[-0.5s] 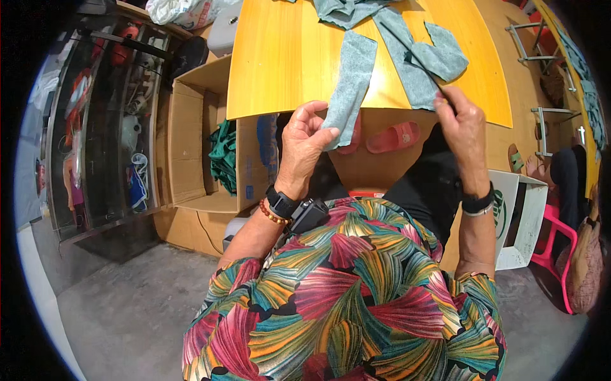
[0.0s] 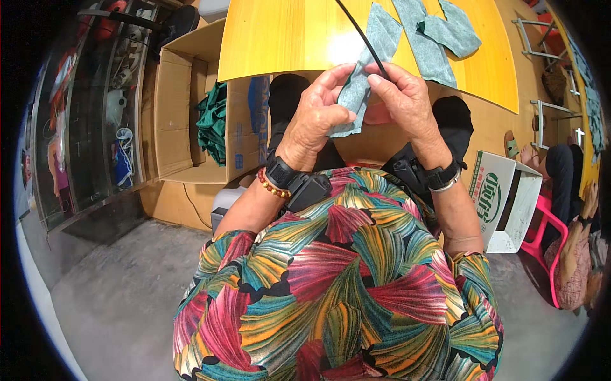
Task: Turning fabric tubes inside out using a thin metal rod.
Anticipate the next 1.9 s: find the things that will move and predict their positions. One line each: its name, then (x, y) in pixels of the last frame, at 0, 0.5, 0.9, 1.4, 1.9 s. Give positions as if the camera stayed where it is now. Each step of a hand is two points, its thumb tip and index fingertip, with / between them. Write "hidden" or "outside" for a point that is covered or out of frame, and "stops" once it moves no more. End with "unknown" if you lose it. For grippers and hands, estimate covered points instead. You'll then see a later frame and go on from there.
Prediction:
grey-green fabric tube: (364, 71) (373, 68) (356, 98) (353, 88) (370, 75)
thin black rod: (367, 43) (387, 52) (371, 62) (375, 59) (378, 51)
left hand: (352, 114)/(355, 70) (356, 125)/(376, 89) (345, 84)/(358, 82) (347, 84)/(349, 77) (362, 89)/(360, 83)
right hand: (373, 79)/(370, 66) (377, 80)/(371, 82) (373, 101)/(368, 104) (370, 97)/(372, 103) (369, 91)/(375, 92)

